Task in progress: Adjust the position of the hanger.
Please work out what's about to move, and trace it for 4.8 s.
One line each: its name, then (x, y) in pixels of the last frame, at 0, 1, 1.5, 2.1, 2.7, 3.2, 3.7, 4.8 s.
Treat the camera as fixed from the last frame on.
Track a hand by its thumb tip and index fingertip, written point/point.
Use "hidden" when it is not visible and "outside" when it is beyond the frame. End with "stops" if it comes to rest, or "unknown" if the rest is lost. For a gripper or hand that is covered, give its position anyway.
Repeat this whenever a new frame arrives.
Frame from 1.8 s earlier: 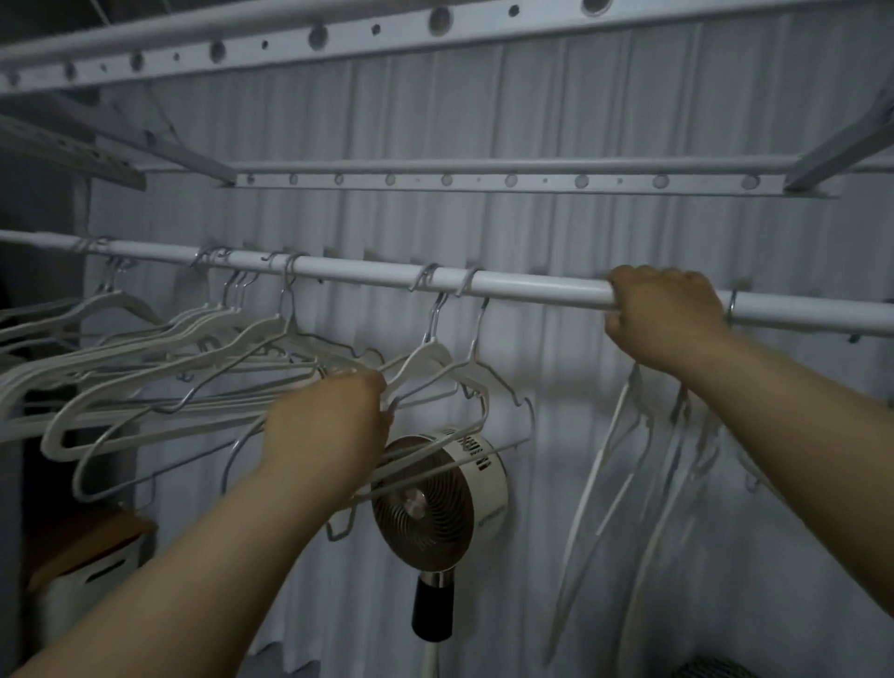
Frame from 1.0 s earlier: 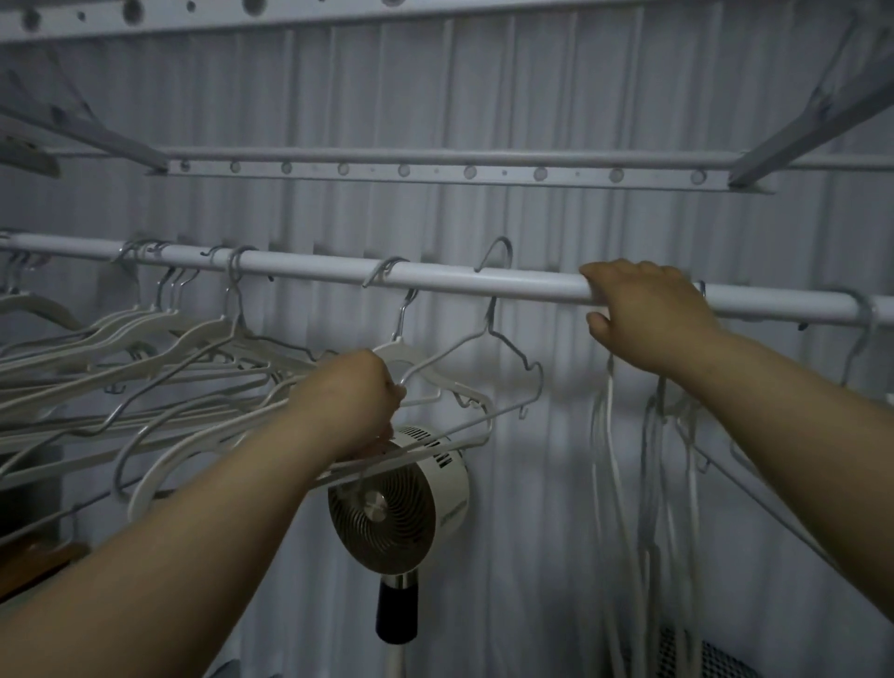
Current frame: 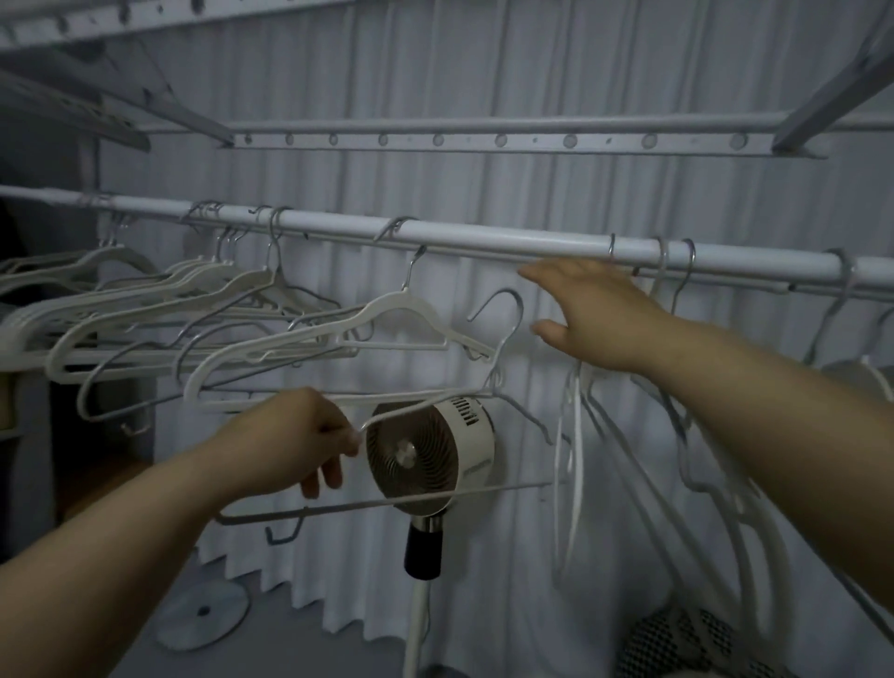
gray wire hanger: (440, 450) (304, 650) (322, 588) (412, 406) (458, 362) (494, 397) (506, 395) (468, 405)
left hand: (362, 428)/(359, 458) (235, 562)/(245, 562) (347, 535)/(382, 531) (443, 344)/(465, 350) (473, 314)/(493, 322) (507, 342)/(520, 337) (537, 332)/(532, 323) (315, 331)/(313, 313)
right hand: (524, 318)/(508, 255) (390, 398)/(396, 431) (404, 347)/(391, 374) (590, 262)/(589, 229) (608, 269)/(604, 241) (596, 272)/(593, 228) (590, 274)/(590, 222) (407, 278)/(415, 255)

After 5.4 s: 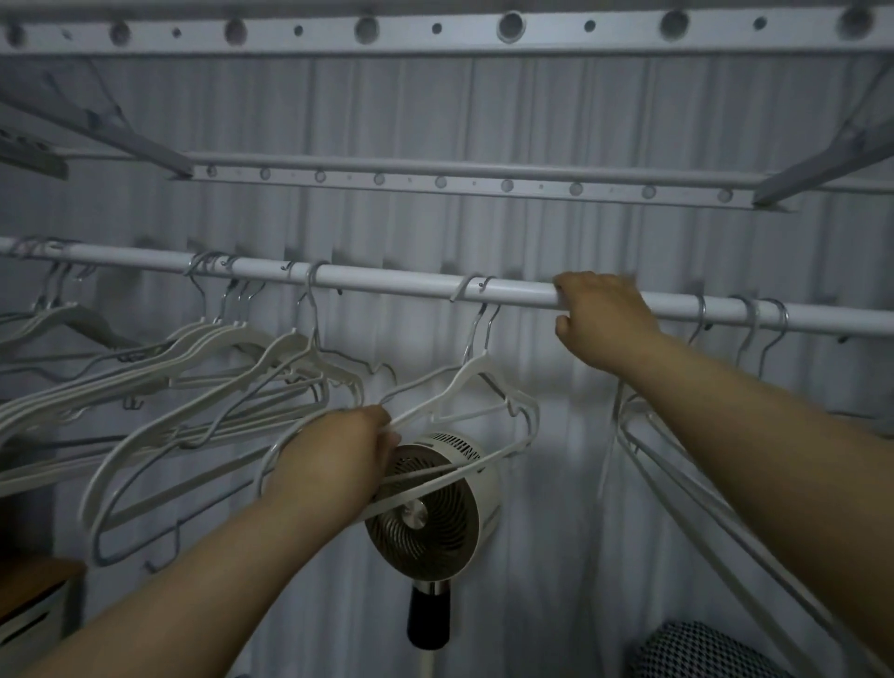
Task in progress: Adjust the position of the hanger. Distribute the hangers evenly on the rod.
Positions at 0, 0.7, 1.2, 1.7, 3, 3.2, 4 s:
white plastic hanger: (447, 431) (483, 472) (453, 606) (469, 666) (466, 500) (496, 463) (553, 466)
left hand: (398, 410)/(385, 418) (448, 433)/(440, 457) (353, 582)/(343, 624) (299, 621)/(313, 602) (504, 436)/(508, 414) (533, 389)/(533, 387) (599, 403)/(592, 401)
right hand: (556, 314)/(552, 281) (570, 326)/(556, 282) (498, 429)/(496, 434) (479, 479)/(473, 487) (618, 318)/(610, 281) (626, 327)/(617, 285) (644, 334)/(636, 293)

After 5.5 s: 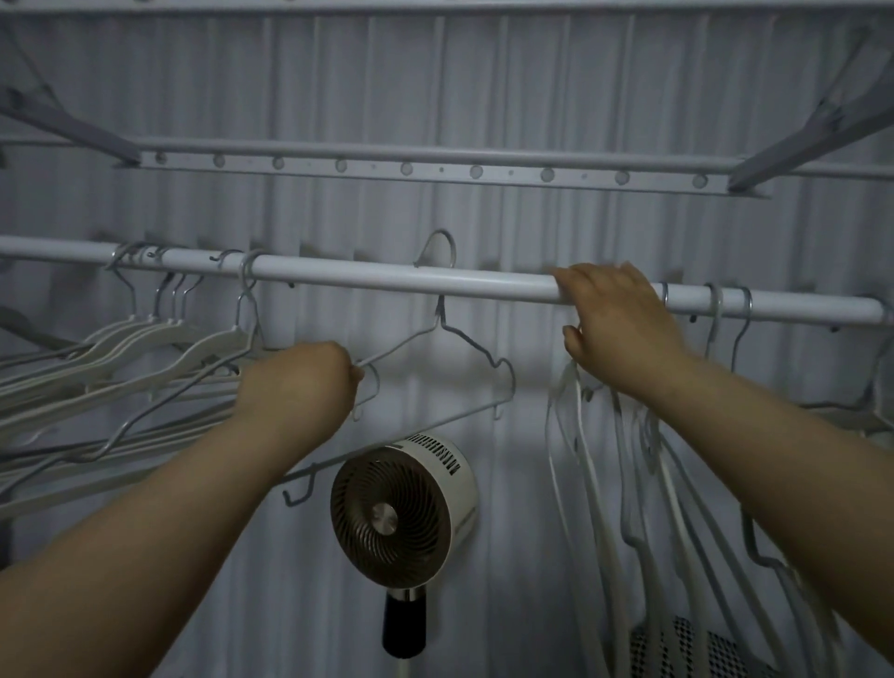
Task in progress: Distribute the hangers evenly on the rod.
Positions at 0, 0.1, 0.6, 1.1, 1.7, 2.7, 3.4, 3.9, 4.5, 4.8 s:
gray wire hanger: (398, 398) (404, 396) (389, 469) (315, 604) outside (313, 531) (474, 453) (490, 473) (458, 469) (458, 469)
left hand: (353, 358)/(335, 380) (358, 356)/(344, 371) (345, 415)/(327, 417) (199, 518)/(209, 538) (151, 568)/(174, 525) (347, 457)/(356, 464) (502, 392)/(514, 407) (527, 400)/(522, 394) (307, 384)/(326, 380) (118, 375)/(136, 347)
right hand: (564, 326)/(552, 271) (565, 326)/(553, 272) (546, 330)/(542, 268) (363, 421)/(362, 407) (314, 428)/(312, 473) (481, 336)/(479, 313) (570, 313)/(565, 270) (568, 314)/(559, 268) (469, 279)/(480, 225) (368, 276)/(376, 235)

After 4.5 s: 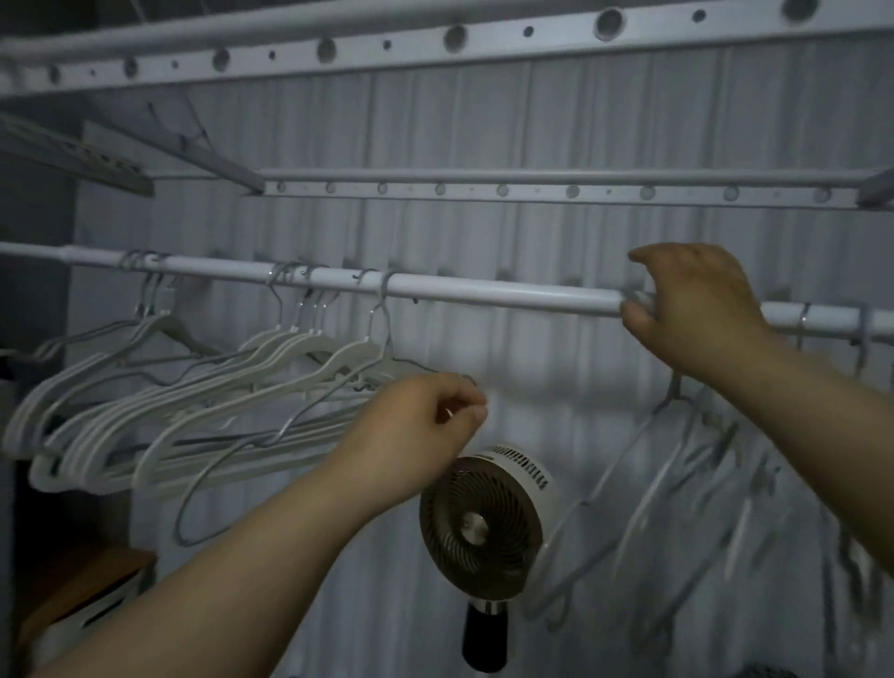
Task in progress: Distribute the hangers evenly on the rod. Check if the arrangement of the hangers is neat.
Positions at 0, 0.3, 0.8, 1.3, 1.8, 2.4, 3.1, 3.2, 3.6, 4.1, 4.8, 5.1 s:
gray wire hanger: (328, 433) (340, 427) (361, 427) (503, 450) (525, 453) (588, 477) stops
white plastic hanger: (300, 412) (300, 412) (300, 412) (300, 412) (300, 412) (330, 410) (418, 450) (415, 473) (410, 597) (411, 661) (311, 666) (344, 575)
left hand: (482, 394)/(492, 391) (317, 379)/(324, 355) (307, 417)/(321, 410) (434, 437)/(450, 433) (484, 438)/(490, 429) (293, 394)/(291, 408) (381, 408)/(386, 416) (375, 431)/(380, 443) (313, 541)/(317, 570) (297, 554)/(308, 534) (325, 634)/(337, 633) (362, 535)/(376, 530)
right hand: (619, 299)/(626, 246) (515, 295)/(518, 256) (514, 325)/(526, 282) (513, 304)/(525, 262) (540, 317)/(524, 277) (557, 310)/(541, 277) (600, 334)/(576, 294) (561, 338)/(543, 296) (460, 435)/(479, 456) (443, 417)/(458, 445) (372, 397)/(378, 432) (520, 345)/(517, 318)

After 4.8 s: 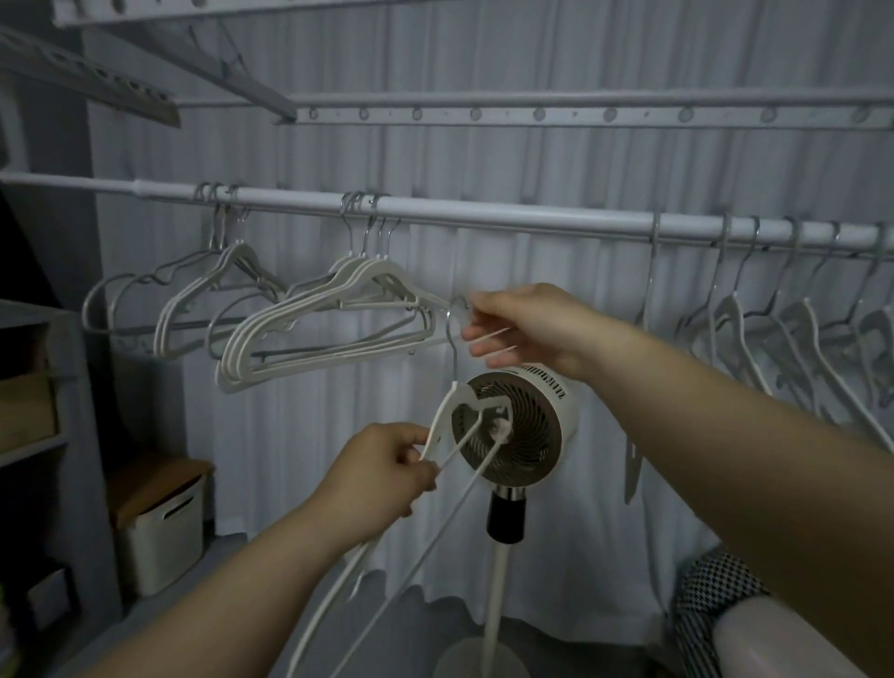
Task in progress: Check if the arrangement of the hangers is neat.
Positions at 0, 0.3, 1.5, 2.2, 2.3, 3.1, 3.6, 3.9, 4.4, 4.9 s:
white plastic hanger: (426, 482) (437, 434) (573, 361) (590, 363) stops
white plastic hanger: (349, 322) (349, 322) (349, 322) (351, 319) (348, 320) (358, 320) (368, 319) (372, 315) (407, 317) (431, 305)
white plastic hanger: hidden hidden hidden (337, 306) (333, 307) (341, 307) (350, 306) (354, 304) (362, 320) (362, 320)
left hand: (439, 459)/(456, 450) (454, 401)/(471, 392) (593, 296)/(586, 299) (351, 290)/(339, 258) (345, 299)/(335, 268) (304, 317)/(306, 297) (332, 272)/(326, 274) (343, 266)/(335, 268) (364, 279)/(362, 293) (393, 275)/(381, 290)
right hand: (461, 300)/(470, 324) (570, 261)/(565, 239) (620, 243)/(614, 201) (517, 237)/(517, 198) (517, 239)/(515, 196) (526, 244)/(524, 196) (521, 245)/(520, 195) (517, 244)/(517, 195) (507, 240)/(509, 192) (469, 241)/(460, 229)

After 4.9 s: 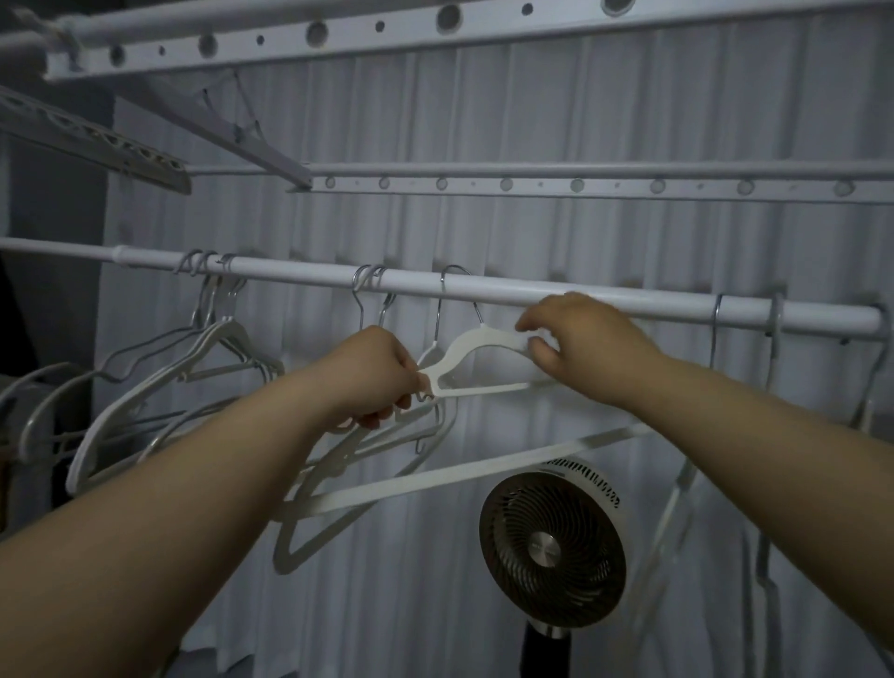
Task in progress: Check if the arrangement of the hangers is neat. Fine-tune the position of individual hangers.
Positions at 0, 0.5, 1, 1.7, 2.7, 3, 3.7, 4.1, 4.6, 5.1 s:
white plastic hanger: (468, 408) (480, 442) (462, 439) (482, 430) (505, 515) (492, 541) outside outside outside outside
white plastic hanger: (384, 447) (384, 447) (434, 464) (402, 436) (396, 434) (404, 435) stops
left hand: (425, 378)/(411, 404) (427, 397)/(425, 427) (455, 413)/(454, 444) (406, 394)/(424, 400) (415, 370)/(423, 378) (491, 464)/(482, 464) (473, 579)/(479, 601) outside/(502, 547) outside/(548, 588) (622, 583)/(690, 559)
right hand: (527, 333)/(512, 316) (474, 338)/(475, 360) (487, 335)/(475, 356) (513, 324)/(492, 341) (500, 412)/(492, 437) (495, 415)/(487, 448) (538, 451)/(576, 519) (544, 437)/(571, 527) (602, 432)/(617, 531) (708, 336)/(692, 368)

